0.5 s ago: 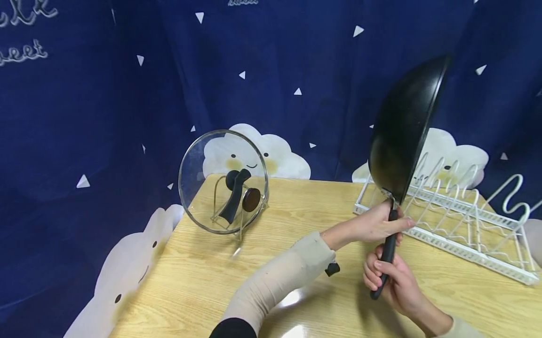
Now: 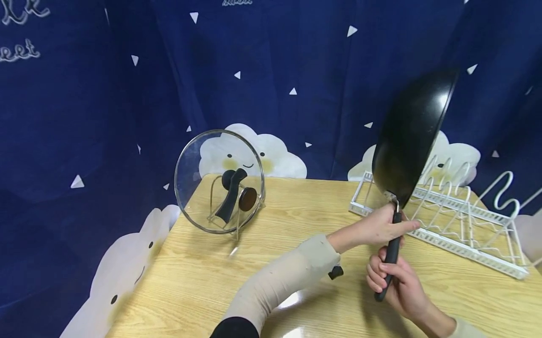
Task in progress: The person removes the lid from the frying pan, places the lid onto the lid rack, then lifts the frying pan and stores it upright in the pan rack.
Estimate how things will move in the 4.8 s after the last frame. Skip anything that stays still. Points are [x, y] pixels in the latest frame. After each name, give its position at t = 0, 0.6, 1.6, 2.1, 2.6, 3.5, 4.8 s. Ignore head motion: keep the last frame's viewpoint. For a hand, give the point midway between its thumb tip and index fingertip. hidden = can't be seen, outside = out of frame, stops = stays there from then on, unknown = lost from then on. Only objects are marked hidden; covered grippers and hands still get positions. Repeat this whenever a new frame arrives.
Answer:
black frying pan: [409, 146] [419, 154] [418, 162] [419, 169] stops

